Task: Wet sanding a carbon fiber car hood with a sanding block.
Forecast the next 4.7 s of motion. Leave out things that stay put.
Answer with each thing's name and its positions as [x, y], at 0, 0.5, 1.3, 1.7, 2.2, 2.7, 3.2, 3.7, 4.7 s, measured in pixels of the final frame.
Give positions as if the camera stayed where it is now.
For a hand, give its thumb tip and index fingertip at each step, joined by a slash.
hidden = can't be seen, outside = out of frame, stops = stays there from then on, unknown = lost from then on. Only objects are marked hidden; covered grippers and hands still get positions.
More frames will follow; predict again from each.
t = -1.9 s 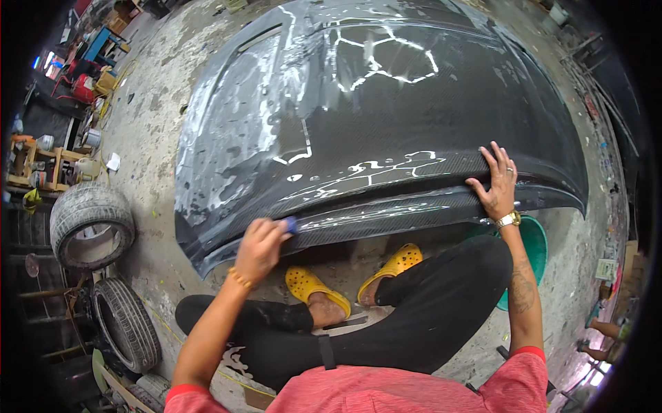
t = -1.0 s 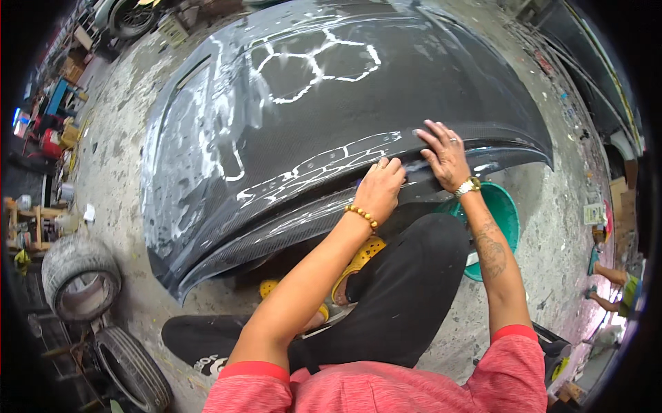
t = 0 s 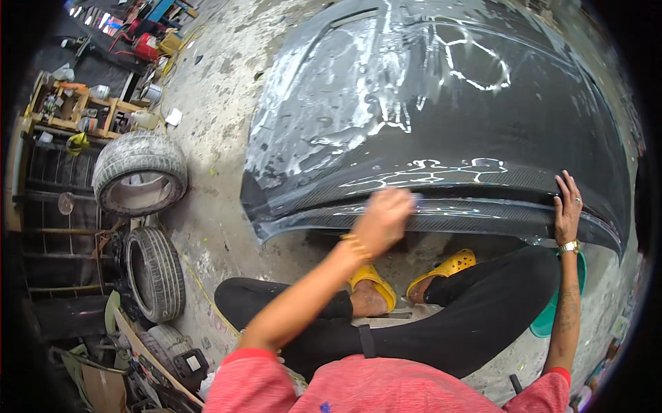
blue sanding block wrapped in black sandpaper: [410, 201] [342, 207] [305, 217] [494, 200] [560, 212] [552, 213] [548, 225] [536, 225] [463, 210]
left hand: [405, 212]/[410, 203] [343, 218]/[344, 208] [310, 221]/[312, 214] [498, 209]/[501, 207] [559, 218]/[560, 214] [549, 226]/[554, 221] [538, 233]/[544, 230] [526, 238]/[538, 234] [450, 185]/[456, 187]
right hand: [558, 197]/[561, 177] [561, 194]/[564, 175] [557, 193]/[561, 174] [555, 195]/[556, 176] [571, 195]/[574, 180] [575, 199]/[578, 187] [578, 199]/[580, 187] [578, 200]/[580, 188] [467, 228]/[463, 213]

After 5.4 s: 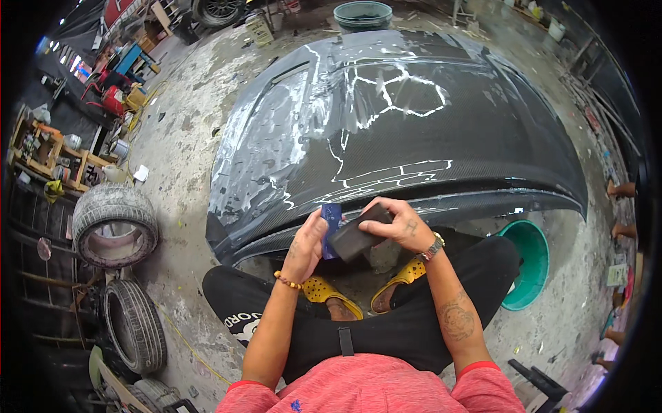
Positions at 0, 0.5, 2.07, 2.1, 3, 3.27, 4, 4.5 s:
blue sanding block wrapped in black sandpaper: [341, 231] [347, 238] [340, 230] [341, 230] [443, 200] [398, 207] [393, 211] [249, 243]
left hand: [326, 219]/[337, 210] [346, 226]/[349, 208] [331, 220]/[338, 210] [329, 218]/[334, 207] [441, 205]/[443, 194] [399, 217]/[405, 205] [389, 223]/[391, 211] [247, 254]/[239, 239]
right hand: [362, 226]/[363, 218] [362, 228]/[360, 215] [349, 239]/[357, 217] [345, 243]/[355, 223] [500, 172]/[507, 161] [496, 173]/[502, 160] [506, 173]/[509, 161] [506, 171]/[514, 161]

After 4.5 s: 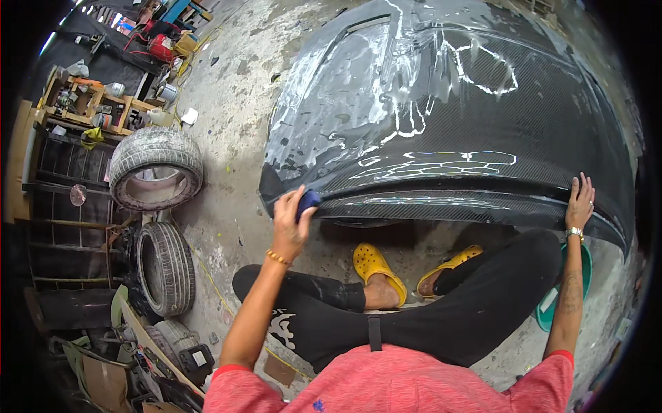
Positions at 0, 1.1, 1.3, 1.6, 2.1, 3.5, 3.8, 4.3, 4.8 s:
blue sanding block wrapped in black sandpaper: [307, 202] [281, 209] [305, 211] [322, 208] [282, 208] [372, 176] [339, 191] [342, 196] [310, 204]
left hand: [303, 214]/[297, 197] [293, 213]/[290, 197] [307, 220]/[308, 202] [316, 221]/[316, 202] [290, 209]/[283, 194] [369, 184]/[371, 168] [339, 199]/[338, 182] [335, 211]/[332, 192] [328, 205]/[323, 192]

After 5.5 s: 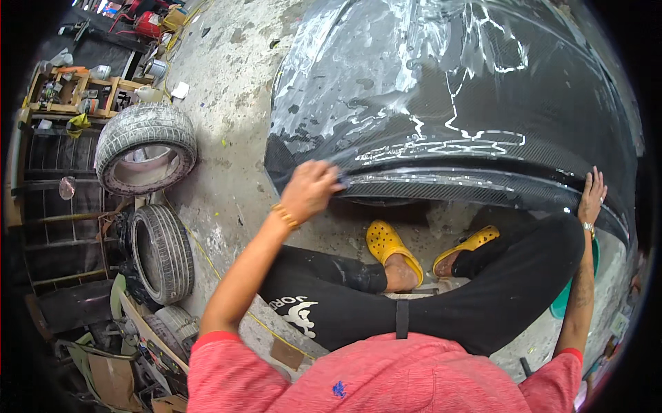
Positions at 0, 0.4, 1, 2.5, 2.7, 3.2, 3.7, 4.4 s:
blue sanding block wrapped in black sandpaper: [334, 181] [300, 187] [333, 183] [503, 165] [491, 166] [527, 168] [539, 171] [530, 173]
left hand: [341, 187]/[336, 174] [308, 191]/[299, 182] [338, 187]/[330, 175] [493, 175]/[493, 163] [495, 174]/[498, 161] [519, 176]/[523, 165] [528, 181]/[530, 168] [528, 182]/[530, 171]
right hand: [592, 186]/[591, 169] [593, 183]/[593, 167] [593, 184]/[593, 169] [577, 173]/[590, 166] [576, 172]/[589, 165] [579, 179]/[588, 166] stops

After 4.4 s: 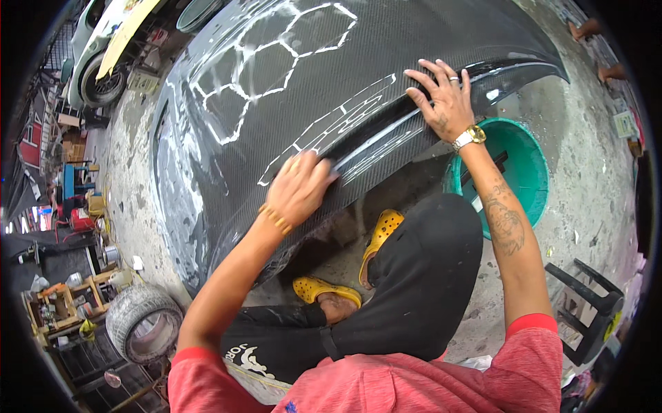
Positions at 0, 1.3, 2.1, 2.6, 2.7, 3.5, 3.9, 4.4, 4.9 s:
blue sanding block wrapped in black sandpaper: [327, 169] [347, 146] [279, 236] [341, 136] [332, 139] [277, 199] [272, 210] [286, 220] [289, 220]
left hand: [334, 177]/[324, 169] [344, 154]/[330, 144] [257, 220]/[282, 195] [333, 108]/[343, 110] [325, 111]/[336, 112] [270, 194]/[270, 174] [245, 201]/[257, 181] [261, 209]/[275, 184] [256, 205]/[282, 186]
right hand: [410, 94]/[411, 73] [412, 97]/[413, 74] [473, 188]/[476, 193] [368, 110]/[371, 142] [328, 133]/[350, 153] [304, 184]/[303, 167] [294, 180]/[286, 162] [291, 199]/[288, 192] [287, 199]/[273, 180]

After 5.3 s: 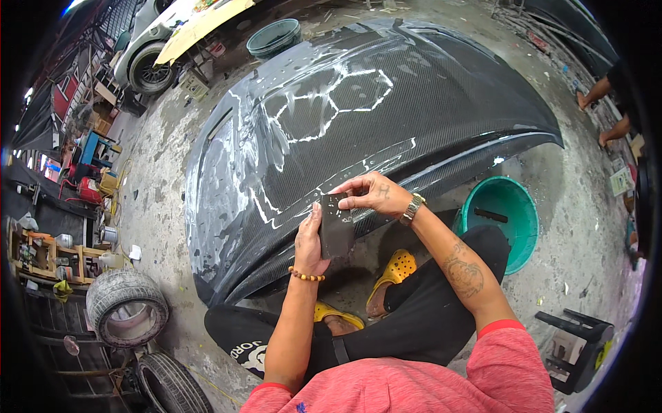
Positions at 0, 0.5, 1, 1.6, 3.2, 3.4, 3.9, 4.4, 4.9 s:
blue sanding block wrapped in black sandpaper: [335, 224] [325, 220] [338, 219] [380, 197] [457, 168] [426, 185] [398, 190] [360, 209] [327, 229]
left hand: [312, 204]/[334, 202] [305, 204]/[325, 197] [340, 227]/[336, 216] [387, 201]/[385, 190] [463, 184]/[470, 167] [430, 194]/[433, 178] [408, 194]/[405, 186] [366, 215]/[364, 206] [330, 234]/[328, 224]
right hand: [341, 206]/[332, 197] [335, 215]/[343, 198] [446, 159]/[451, 144] [465, 141]/[469, 130] [471, 139]/[470, 130] [473, 134]/[473, 130] [475, 134]/[476, 129] stops

